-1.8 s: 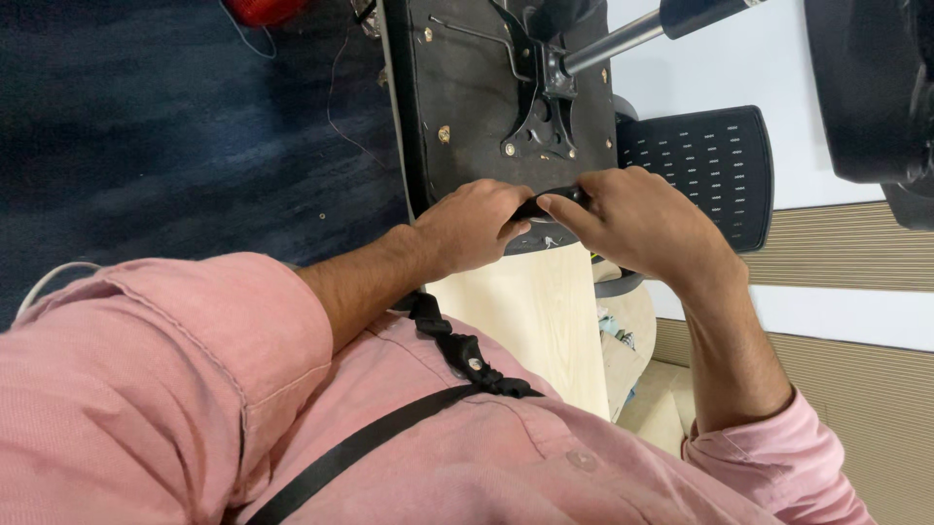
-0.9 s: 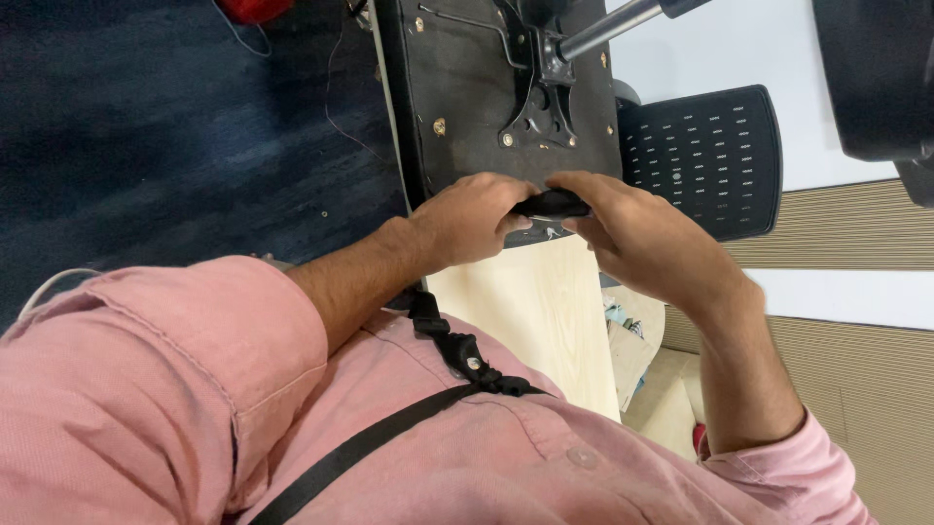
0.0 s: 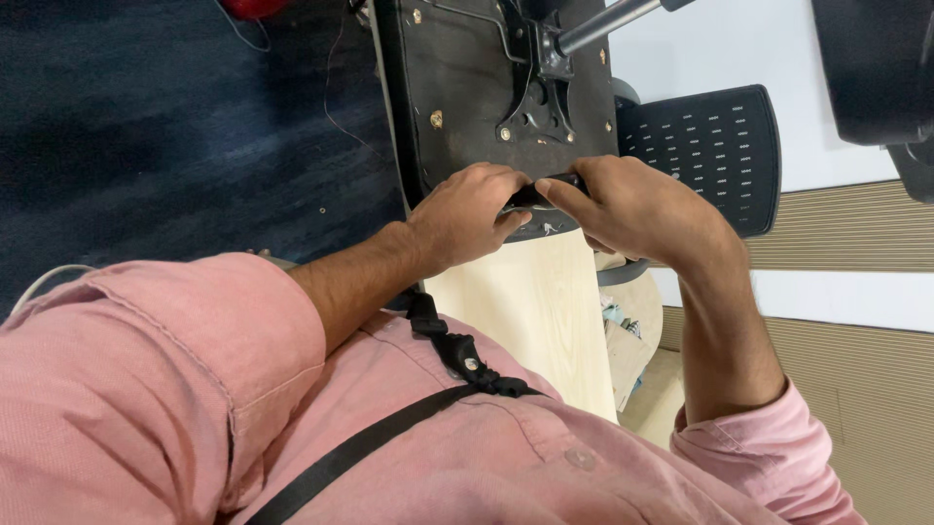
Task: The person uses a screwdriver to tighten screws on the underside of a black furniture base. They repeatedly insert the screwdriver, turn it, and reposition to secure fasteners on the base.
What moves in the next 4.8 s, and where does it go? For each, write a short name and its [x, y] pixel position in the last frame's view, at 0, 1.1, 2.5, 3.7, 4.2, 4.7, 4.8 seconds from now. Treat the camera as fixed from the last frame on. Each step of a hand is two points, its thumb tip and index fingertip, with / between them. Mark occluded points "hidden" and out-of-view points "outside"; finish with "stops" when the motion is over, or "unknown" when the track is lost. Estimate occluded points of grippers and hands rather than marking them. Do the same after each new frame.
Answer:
black-handled screwdriver: [528, 197] [533, 194] [533, 194] [543, 199] [545, 189] stops
left hand: [526, 219]/[524, 198] [527, 217]/[522, 202] [529, 218]/[527, 202] [536, 225]/[536, 199] [544, 224]/[548, 178] [538, 211]/[552, 180] [545, 218]/[557, 179]
right hand: [547, 185]/[582, 219] [546, 215]/[540, 175] [580, 210]/[555, 174] [586, 194]/[590, 182] [583, 203]/[583, 168] [574, 204]/[568, 163] [578, 202]/[581, 164]

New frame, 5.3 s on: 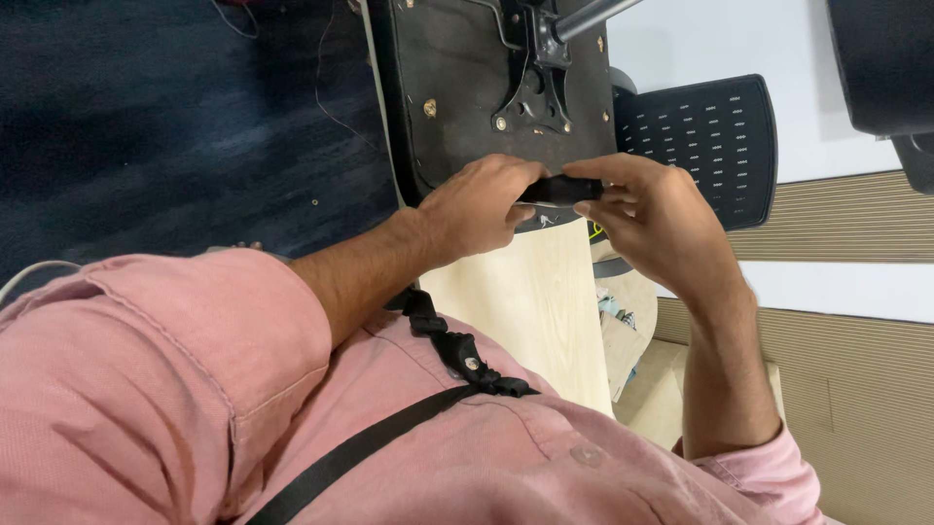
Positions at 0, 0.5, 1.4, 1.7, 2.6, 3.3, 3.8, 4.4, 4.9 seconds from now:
black-handled screwdriver: [544, 190] [540, 189] [535, 186] [533, 191] [547, 205] [536, 203] [536, 199] [525, 194] [527, 195]
left hand: [534, 215]/[546, 188] [530, 210]/[520, 191] [523, 208]/[524, 195] [520, 211]/[527, 195] [502, 217]/[544, 190] [529, 219]/[533, 189] [523, 216]/[532, 189] [520, 217]/[510, 186] [524, 226]/[510, 188]
right hand: [578, 207]/[573, 168] [572, 209]/[570, 168] [563, 183]/[562, 169] [564, 178]/[564, 175] [576, 188]/[575, 201] [554, 208]/[565, 185] [552, 209]/[563, 181] [558, 210]/[546, 178] [553, 204]/[568, 176]

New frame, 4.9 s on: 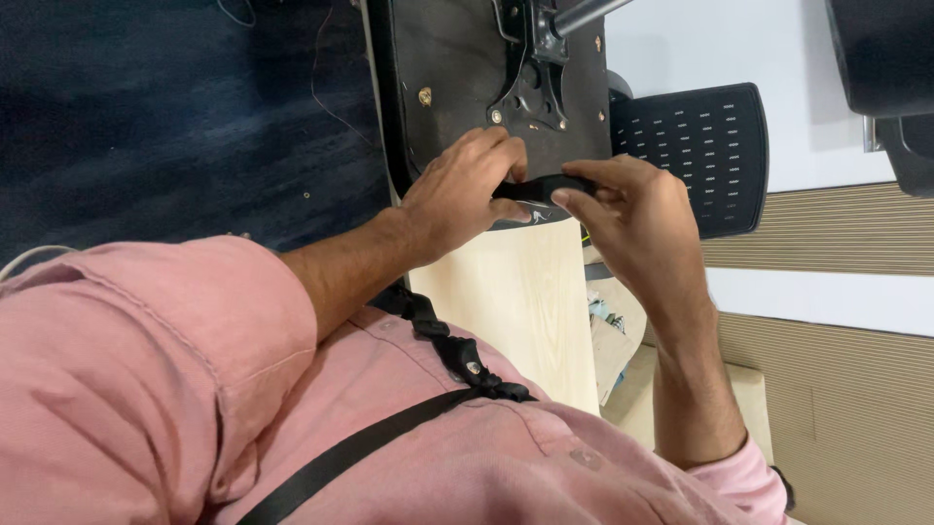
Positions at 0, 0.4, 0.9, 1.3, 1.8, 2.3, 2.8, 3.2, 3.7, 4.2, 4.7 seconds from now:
left hand: [526, 220]/[513, 182] [523, 209]/[520, 180] [530, 216]/[532, 181] [523, 224]/[513, 191] [524, 220]/[523, 189] [521, 219]/[520, 190] [522, 219]/[522, 188] [524, 213]/[523, 181] [523, 222]/[525, 195] [526, 213]/[525, 186] [529, 211]/[533, 184]
right hand: [557, 198]/[572, 171] [559, 207]/[546, 174] [569, 202]/[552, 176] [566, 197]/[578, 176] [570, 194]/[575, 175] [564, 197]/[575, 177] [562, 194]/[574, 175] [563, 190]/[576, 167] [575, 186]/[584, 166] [574, 198]/[582, 171] [570, 202]/[566, 167]

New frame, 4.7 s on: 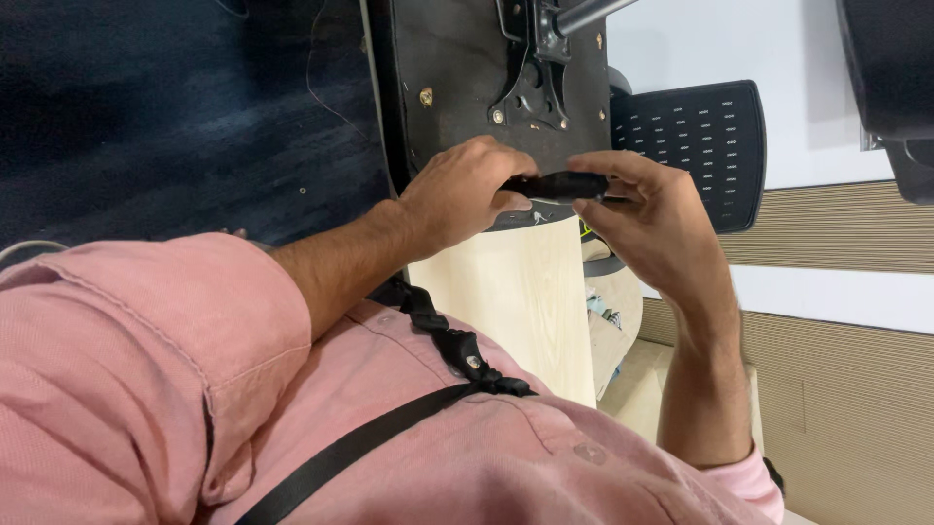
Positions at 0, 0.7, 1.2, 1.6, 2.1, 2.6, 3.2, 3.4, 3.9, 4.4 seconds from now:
left hand: [532, 208]/[537, 180] [534, 215]/[532, 184] [529, 223]/[520, 187] [528, 219]/[530, 192] [525, 224]/[524, 189] [528, 221]/[522, 187] [533, 222]/[527, 194] [533, 228]/[534, 192] [534, 220]/[535, 189] [524, 228]/[520, 200]

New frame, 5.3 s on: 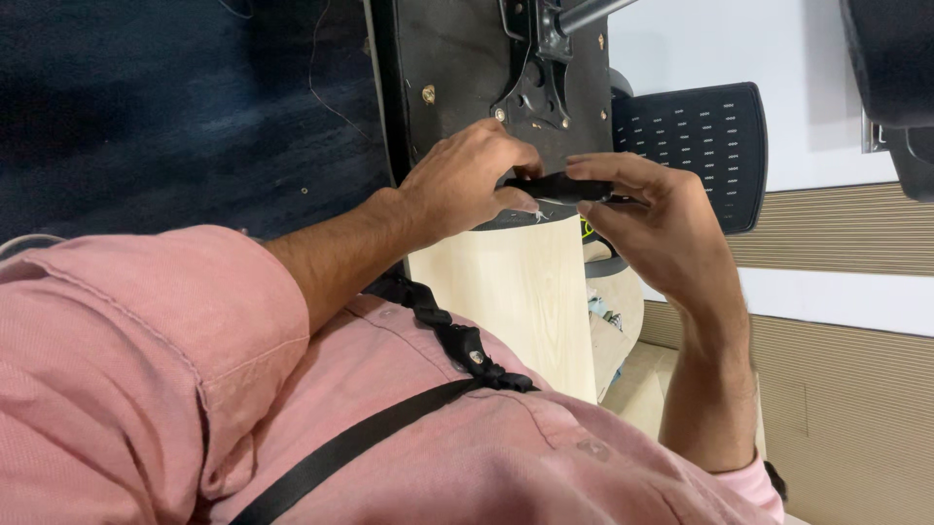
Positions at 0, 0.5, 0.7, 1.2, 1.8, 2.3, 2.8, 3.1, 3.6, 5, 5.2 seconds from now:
left hand: [536, 211]/[536, 180] [526, 216]/[523, 184] [540, 207]/[540, 179] [533, 217]/[533, 184] [532, 210]/[530, 179] [542, 208]/[543, 177] [538, 203]/[536, 171] [536, 206]/[539, 178] [537, 209]/[540, 179] [543, 207]/[537, 175] [551, 200]/[547, 167]
right hand: [576, 207]/[571, 169] [582, 185]/[587, 162] [579, 200]/[578, 159] [589, 182]/[590, 167] [589, 186]/[594, 160] [588, 197]/[594, 164] [587, 178]/[595, 150] [592, 188]/[592, 164] [588, 190]/[590, 165] [589, 171]/[599, 147] [590, 189]/[593, 144]

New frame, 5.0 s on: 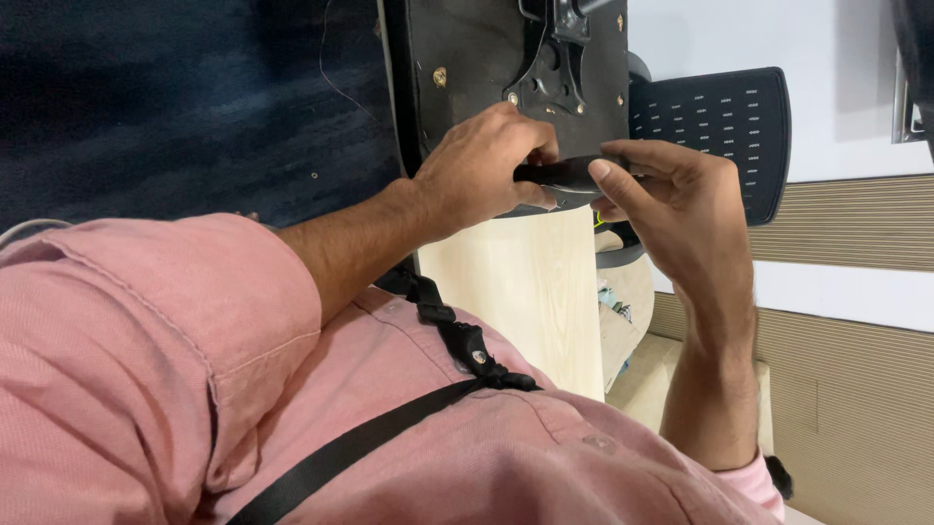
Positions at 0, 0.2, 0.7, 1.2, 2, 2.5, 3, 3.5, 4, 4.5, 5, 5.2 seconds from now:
left hand: [547, 204]/[541, 171] [555, 197]/[551, 163] [549, 203]/[542, 172] [550, 208]/[542, 173] [553, 204]/[551, 160] [552, 207]/[554, 168] [547, 205]/[545, 166] [544, 192]/[541, 160] [557, 207]/[558, 182] [464, 191]/[473, 177] [465, 184]/[460, 171] [469, 181]/[453, 172]
right hand: [594, 168]/[605, 143] [594, 187]/[598, 140] [598, 177]/[611, 142] [598, 175]/[605, 151] [599, 173]/[610, 146] [592, 179]/[602, 149] [593, 165]/[606, 140] [604, 166]/[619, 151] [592, 195]/[595, 152] [620, 177]/[630, 130] [614, 184]/[627, 138] [612, 182]/[626, 138]

